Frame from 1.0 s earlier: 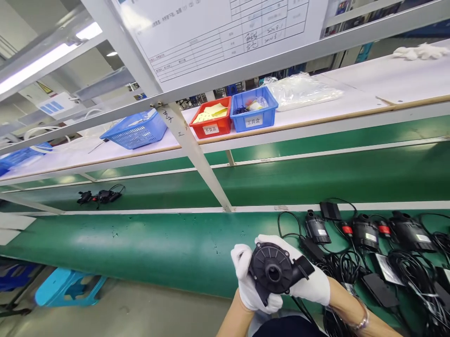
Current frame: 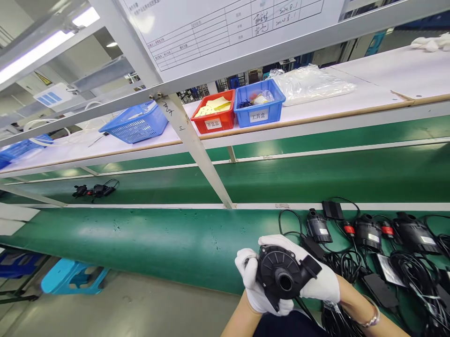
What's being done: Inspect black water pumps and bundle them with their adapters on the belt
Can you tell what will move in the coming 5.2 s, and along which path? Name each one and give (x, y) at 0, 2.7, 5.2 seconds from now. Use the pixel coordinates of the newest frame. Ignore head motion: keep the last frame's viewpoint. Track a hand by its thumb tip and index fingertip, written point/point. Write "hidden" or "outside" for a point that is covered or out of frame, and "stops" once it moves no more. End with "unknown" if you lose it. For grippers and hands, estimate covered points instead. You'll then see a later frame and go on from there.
black water pump: (281, 274) (334, 166) (299, 169)
black power adapter: hidden (272, 230) (301, 231)
coiled black power cable: (337, 322) hidden (279, 232)
left hand: (285, 288)/(255, 266) (269, 218)/(266, 214) (283, 210)/(281, 218)
right hand: (279, 295)/(260, 250) (322, 167)/(336, 160) (305, 218)/(297, 218)

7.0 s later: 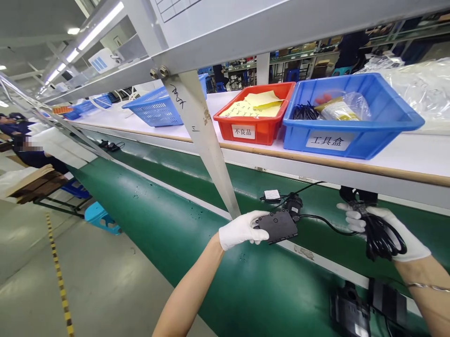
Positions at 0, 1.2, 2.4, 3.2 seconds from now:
black power adapter: (277, 226) (285, 188) hidden hidden
coiled black power cable: (376, 229) (324, 215) (305, 213) (305, 213)
left hand: (274, 237)/(272, 216) (278, 195)/(280, 185) (282, 246)/(279, 239) (345, 292)/(355, 289)
right hand: (358, 211)/(351, 203) (313, 203)/(310, 203) outside outside/(374, 322)

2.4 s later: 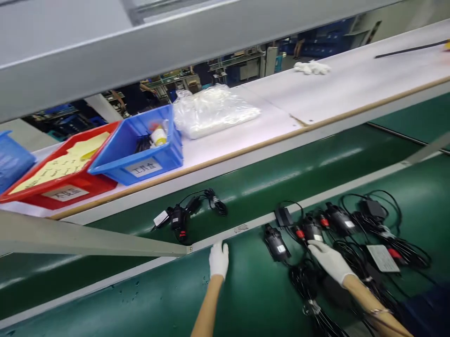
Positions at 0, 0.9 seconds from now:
black water pump: (276, 243) (261, 247)
left hand: (223, 244)/(221, 239) (250, 247)/(258, 237)
right hand: (311, 245)/(306, 244) (275, 274)/(270, 249)

